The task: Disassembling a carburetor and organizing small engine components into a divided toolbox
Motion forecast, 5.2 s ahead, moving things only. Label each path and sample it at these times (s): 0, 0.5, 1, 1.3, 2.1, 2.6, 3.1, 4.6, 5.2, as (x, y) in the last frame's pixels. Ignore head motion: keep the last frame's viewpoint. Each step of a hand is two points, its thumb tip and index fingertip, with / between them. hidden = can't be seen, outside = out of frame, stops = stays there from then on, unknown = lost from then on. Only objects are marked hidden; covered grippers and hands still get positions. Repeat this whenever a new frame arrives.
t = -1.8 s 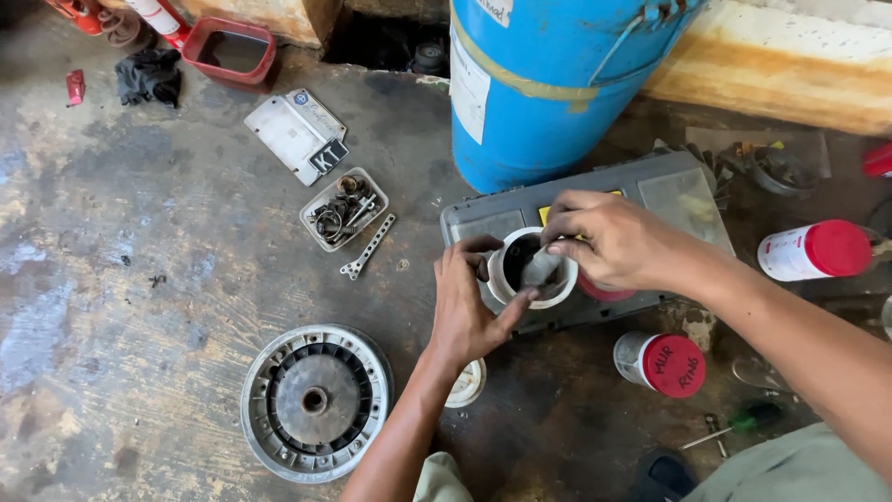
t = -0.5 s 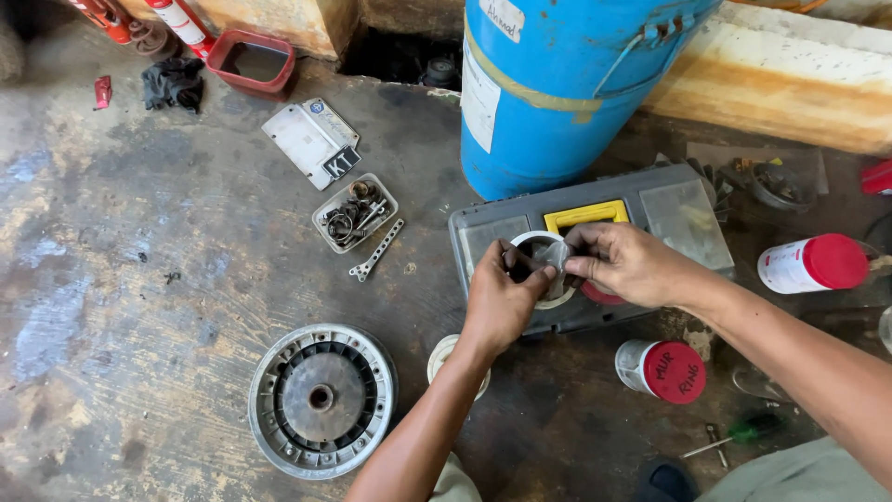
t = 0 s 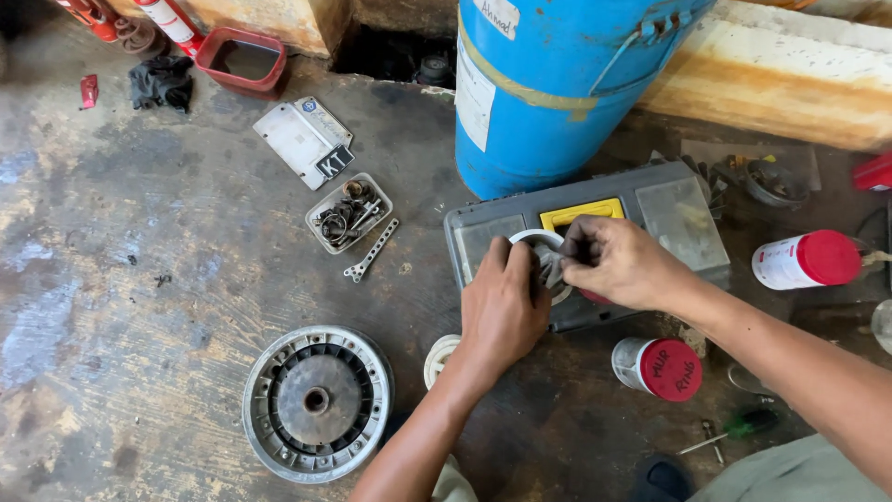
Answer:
translucent inner jar lid: hidden hidden (602, 278) (602, 278) (602, 278) (606, 270) (606, 272) (547, 262) (547, 262)
red screw lid marked NEW: (596, 294) (596, 294) (596, 294) (596, 294) (596, 294) (596, 294) (596, 294) (596, 294) (592, 242)
left hand: (542, 289)/(526, 272) (537, 287)/(541, 266) (544, 287)/(544, 249) (546, 283)/(546, 248) (546, 272)/(537, 270) (539, 271)/(537, 262) (546, 281)/(534, 274) (561, 313)/(513, 237) (569, 298)/(509, 224)
right hand: (566, 273)/(570, 263) (563, 270)/(569, 260) (571, 258)/(560, 239) (574, 256)/(568, 249) (575, 248)/(566, 245) (618, 330)/(590, 240) (621, 303)/(585, 241) (600, 307)/(584, 218) (616, 291)/(572, 198)

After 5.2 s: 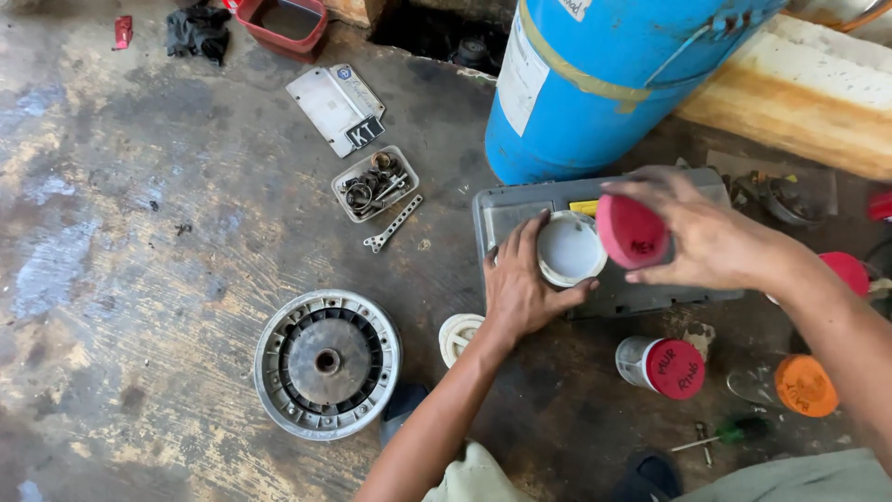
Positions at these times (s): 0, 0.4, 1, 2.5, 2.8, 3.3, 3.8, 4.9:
red screw lid marked NEW: (631, 230) (561, 248) (555, 240) (553, 243) (608, 259) stops
perforated metal bracket: (394, 223) (394, 223) (394, 223) (394, 223) (398, 242) (411, 234) (391, 195) (426, 197)
clear plastic tray of metal parts: (375, 183) (375, 183) (375, 183) (375, 183) (375, 183) (375, 183) (375, 183) (390, 206)
left hand: (593, 288)/(541, 210) (574, 296)/(531, 226) (572, 294)/(533, 219) (531, 310)/(501, 235) (409, 281)/(397, 278) (393, 257)/(387, 254) (373, 224)/(372, 228) (344, 223)/(340, 226)
right hand: (638, 286)/(605, 191) (588, 296)/(539, 230) (547, 280)/(558, 205) (543, 281)/(559, 208) (495, 259)/(493, 216) (457, 206)/(454, 217) (465, 209)/(464, 217) (442, 223)/(450, 222)

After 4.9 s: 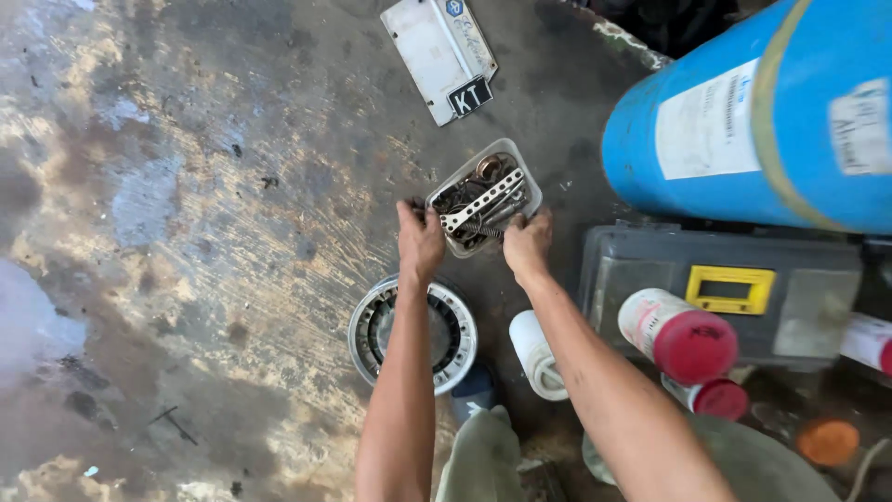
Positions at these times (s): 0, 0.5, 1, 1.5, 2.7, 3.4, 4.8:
clear plastic tray of metal parts: (482, 198) (548, 225) outside outside outside outside outside
left hand: (432, 207)/(425, 204) (413, 281)/(423, 244) (509, 37)/(525, 27) outside outside outside outside
right hand: (525, 212)/(533, 208) (625, 238)/(640, 236) (769, 30)/(791, 24) outside outside outside outside

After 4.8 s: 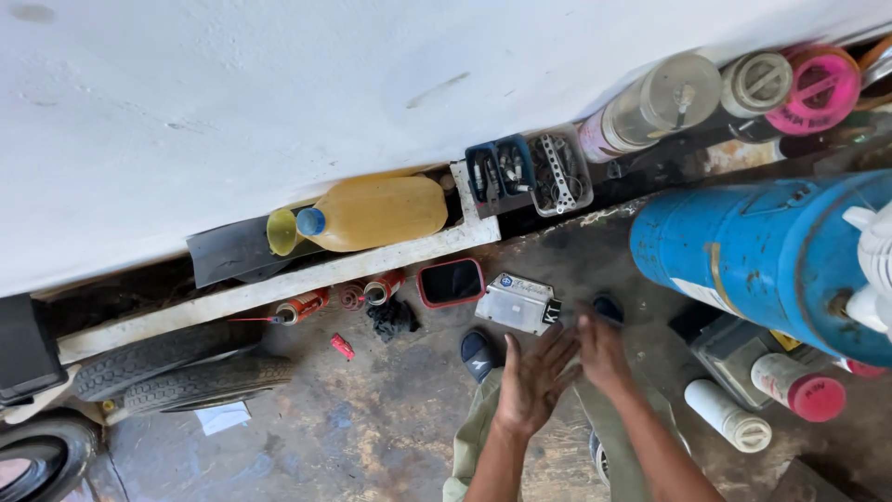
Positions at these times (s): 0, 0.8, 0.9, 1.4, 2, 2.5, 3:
left hand: (507, 335)/(559, 326) (545, 432)/(552, 425) (558, 453)/(563, 443) outside outside outside outside
right hand: (580, 327)/(578, 326) (628, 454)/(622, 445) (643, 487)/(637, 476) outside outside outside outside

